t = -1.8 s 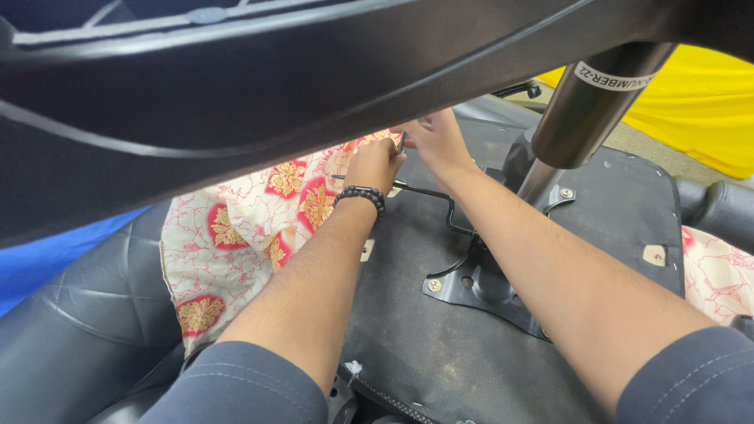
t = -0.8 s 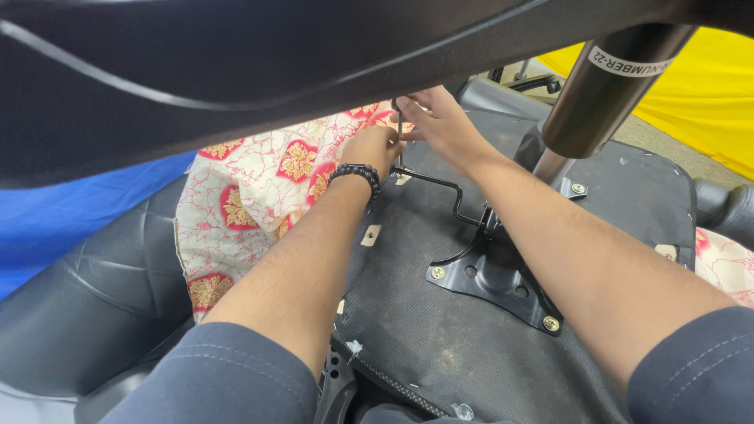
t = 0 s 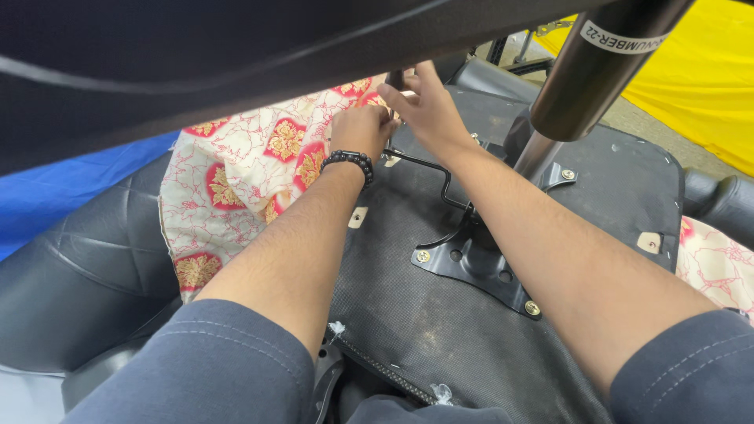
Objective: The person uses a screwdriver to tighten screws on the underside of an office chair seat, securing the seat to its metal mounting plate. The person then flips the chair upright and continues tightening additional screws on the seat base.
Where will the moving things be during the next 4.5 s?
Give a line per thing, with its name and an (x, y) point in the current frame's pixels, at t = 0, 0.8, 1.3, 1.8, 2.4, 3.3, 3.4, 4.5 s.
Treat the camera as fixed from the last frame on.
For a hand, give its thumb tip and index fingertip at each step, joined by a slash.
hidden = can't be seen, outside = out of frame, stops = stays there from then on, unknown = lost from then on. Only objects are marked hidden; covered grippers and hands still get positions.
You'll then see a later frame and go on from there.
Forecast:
large black-handled screwdriver: (395, 92) (400, 94) (408, 83) (411, 88) (405, 82) (419, 82) (418, 84) (424, 85)
left hand: (397, 122)/(387, 124) (398, 126)/(388, 127) (401, 132)/(389, 132) (403, 131)/(392, 132) (400, 128)/(388, 131) (406, 135)/(391, 137) (407, 136)/(397, 133) (397, 145)/(396, 144)
right hand: (387, 93)/(400, 63) (401, 82)/(403, 68) (402, 83)/(417, 73) (405, 85)/(407, 66) (404, 80)/(405, 65) (418, 82)/(425, 69) stops

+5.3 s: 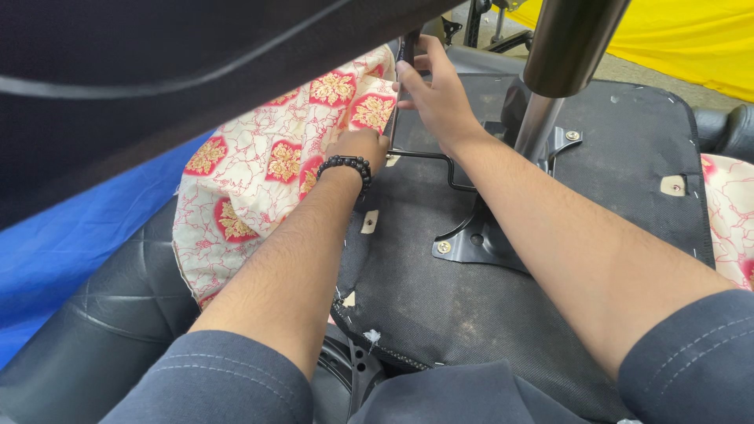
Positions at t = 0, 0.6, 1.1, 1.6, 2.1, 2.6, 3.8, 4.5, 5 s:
large black-handled screwdriver: (403, 71) (413, 71) (405, 66) (424, 73) (459, 42) (414, 117) (399, 234) stops
left hand: (382, 139)/(376, 149) (377, 133)/(367, 137) (375, 134)/(367, 143) (376, 144)/(371, 154) (370, 140)/(369, 141) (399, 152)/(404, 158) (385, 252)/(370, 240) (384, 240)/(373, 234) (384, 238)/(370, 231)
right hand: (401, 66)/(405, 40) (407, 60)/(412, 38) (399, 55)/(403, 32) (429, 47)/(435, 32) outside/(462, 13) (413, 96)/(445, 32) (375, 141)/(384, 143) (386, 157)/(386, 142) (378, 147)/(391, 142)

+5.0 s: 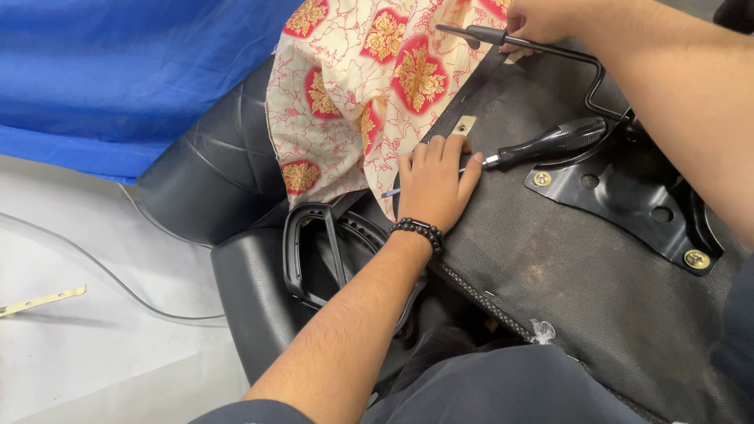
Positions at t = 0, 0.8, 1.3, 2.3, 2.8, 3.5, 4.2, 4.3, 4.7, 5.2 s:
right hand: (498, 49)/(516, 46) (504, 46)/(503, 36) (508, 39)/(500, 30) (517, 35)/(511, 37) (519, 42)/(500, 44) (508, 40)/(495, 48) (503, 43)/(495, 47) (500, 48)/(491, 50) (503, 46)/(501, 50) (503, 42)/(503, 46)

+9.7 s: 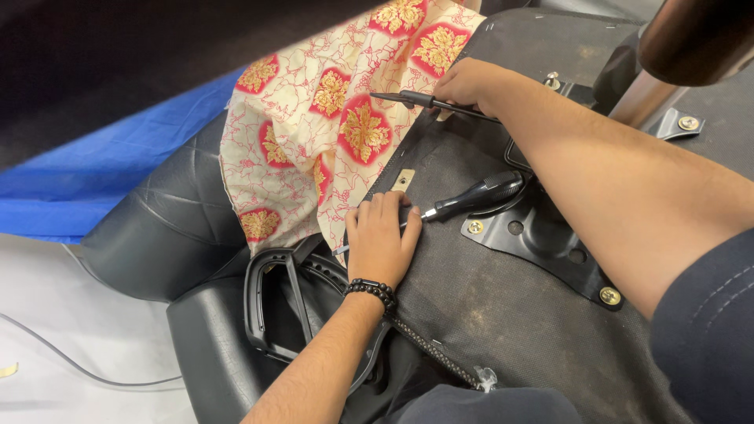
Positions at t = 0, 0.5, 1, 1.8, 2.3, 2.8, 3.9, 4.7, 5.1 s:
large black-handled screwdriver: (434, 212) (432, 213) (433, 212) (432, 210) (433, 208) (438, 210) (424, 219) (484, 256) (508, 268)
left hand: (417, 213)/(402, 203) (416, 212)/(402, 203) (416, 213)/(402, 204) (414, 210)/(400, 202) (415, 209)/(401, 200) (420, 212)/(406, 203) (449, 226)/(430, 199) (506, 263)/(485, 244) (539, 273)/(518, 249)
right hand: (435, 96)/(429, 104) (439, 101)/(431, 107) (440, 105)/(433, 104) (434, 102)/(430, 104) (438, 95)/(433, 99) (455, 73)/(456, 66) outside outside outside

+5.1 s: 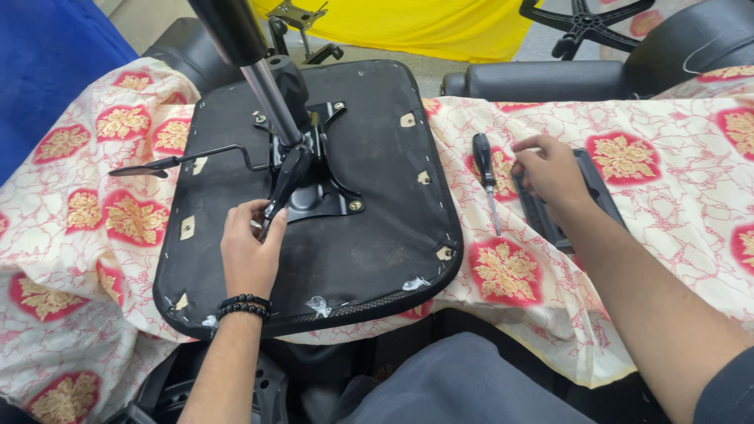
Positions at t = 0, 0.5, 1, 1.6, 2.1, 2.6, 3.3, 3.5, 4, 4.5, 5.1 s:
large black-handled screwdriver: (267, 219) (362, 200) (398, 131) (385, 132) (373, 137) (363, 132) (360, 124) (352, 133) (346, 134) (349, 129) (355, 135)
left hand: (284, 210)/(269, 205) (358, 214)/(353, 193) (354, 207)/(355, 199) (362, 204)/(358, 200) (356, 203)/(359, 199) (352, 202)/(357, 199) (350, 199)/(358, 193) (354, 202)/(359, 191) (359, 200)/(358, 195) stops
right hand: (520, 155)/(512, 150) (366, 182)/(373, 177) (397, 103)/(422, 90) (368, 122)/(382, 118) (352, 128)/(371, 127) (342, 126)/(361, 125) (343, 115)/(354, 117) (349, 124)/(344, 123) (351, 121)/(346, 111) (357, 115)/(352, 111) (354, 121)/(361, 115)

